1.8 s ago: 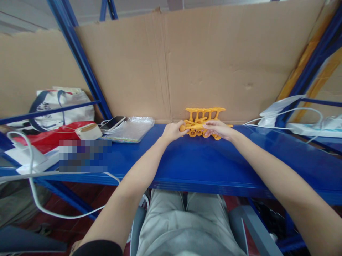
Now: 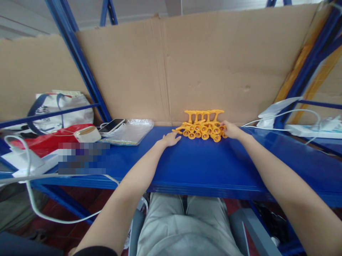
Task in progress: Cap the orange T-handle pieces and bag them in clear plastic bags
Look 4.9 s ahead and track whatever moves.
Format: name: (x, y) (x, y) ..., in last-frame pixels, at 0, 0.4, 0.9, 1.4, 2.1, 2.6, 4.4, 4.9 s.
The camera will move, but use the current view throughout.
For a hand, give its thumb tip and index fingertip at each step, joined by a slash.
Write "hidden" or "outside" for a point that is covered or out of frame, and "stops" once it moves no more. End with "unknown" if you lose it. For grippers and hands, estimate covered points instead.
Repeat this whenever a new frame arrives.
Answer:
clear plastic bag: (129, 132) (129, 132) (129, 132) (132, 132) (152, 129) (158, 131) (164, 130) (170, 129)
left hand: (180, 137)/(180, 133) (182, 136)/(181, 131) (170, 130)/(171, 129) (154, 134)/(148, 132) (167, 131)/(166, 129) (173, 136)/(174, 136) (179, 136)/(180, 130) (186, 138)/(187, 129)
right hand: (225, 130)/(219, 126) (223, 131)/(217, 126) (223, 128)/(222, 126) (223, 129)/(223, 128) (224, 129)/(223, 128) (217, 124)/(215, 121) (200, 133)/(196, 129) (205, 133)/(203, 125)

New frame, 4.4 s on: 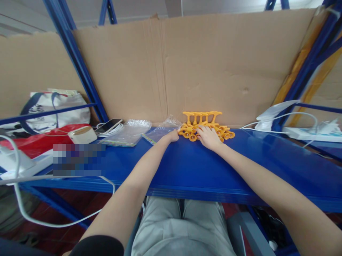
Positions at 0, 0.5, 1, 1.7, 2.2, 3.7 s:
clear plastic bag: (162, 131) (168, 131) (167, 124) (160, 134) stops
orange T-handle piece: hidden hidden (189, 132) (184, 130) (183, 130) (181, 132)
left hand: (178, 137)/(178, 131) (184, 140)/(185, 131) (171, 130)/(180, 125) (155, 142)/(168, 139) (172, 139)/(176, 137) (174, 134)/(175, 133)
right hand: (198, 135)/(195, 130) (203, 135)/(201, 127) (200, 132)/(201, 127) (189, 132)/(191, 128) (187, 128)/(190, 123) (177, 135)/(176, 130)

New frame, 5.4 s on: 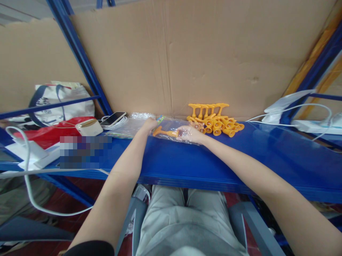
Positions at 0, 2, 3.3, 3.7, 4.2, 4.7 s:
orange T-handle piece: (166, 133) (162, 135) hidden (169, 139) stops
orange T-handle piece: hidden (198, 117) (177, 132) (176, 131) (173, 132) (171, 131)
right hand: (176, 139)/(175, 134) (203, 110)/(199, 110) (182, 135)/(180, 134) (180, 134)/(178, 128) (179, 136)/(179, 137) (177, 135)/(173, 133)

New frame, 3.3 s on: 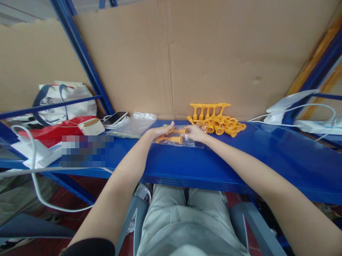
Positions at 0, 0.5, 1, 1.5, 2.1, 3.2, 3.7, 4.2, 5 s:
orange T-handle piece: hidden hidden hidden hidden (204, 128) (197, 131) (193, 132) (187, 129) (182, 130)
right hand: (183, 134)/(181, 134) (181, 133)/(180, 127) (180, 136)/(181, 136) (178, 135)/(175, 133) (202, 124)/(203, 121) (185, 130)/(185, 124) (195, 135)/(197, 136) (192, 130)/(192, 129) (191, 129)/(189, 128)

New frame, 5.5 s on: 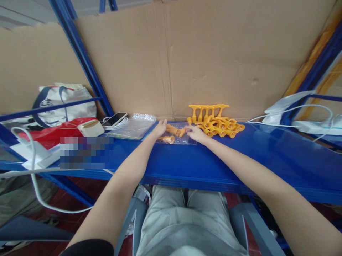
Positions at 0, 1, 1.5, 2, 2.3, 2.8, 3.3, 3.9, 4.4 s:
right hand: (188, 133)/(181, 130) (184, 137)/(177, 137) (190, 129)/(183, 130) (192, 129)/(192, 125) (192, 130)/(189, 128) (187, 130)/(187, 129) (196, 130)/(197, 127) (197, 122)/(197, 117) (193, 130)/(190, 129)

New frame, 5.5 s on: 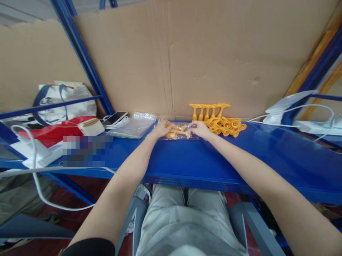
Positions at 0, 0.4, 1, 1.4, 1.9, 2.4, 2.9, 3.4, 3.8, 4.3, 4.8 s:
orange T-handle piece: hidden hidden hidden (203, 125) (203, 127) (201, 126) (201, 121) (194, 127) (192, 127) (185, 129) (182, 131)
right hand: (190, 129)/(186, 128) (186, 133)/(185, 136) (189, 130)/(184, 132) (203, 126)/(202, 125) (203, 130)/(199, 125) (200, 122)/(195, 125) (204, 120)/(200, 120) (198, 126)/(195, 126) (195, 130)/(194, 131) (188, 132)/(190, 134) (191, 128)/(185, 127)

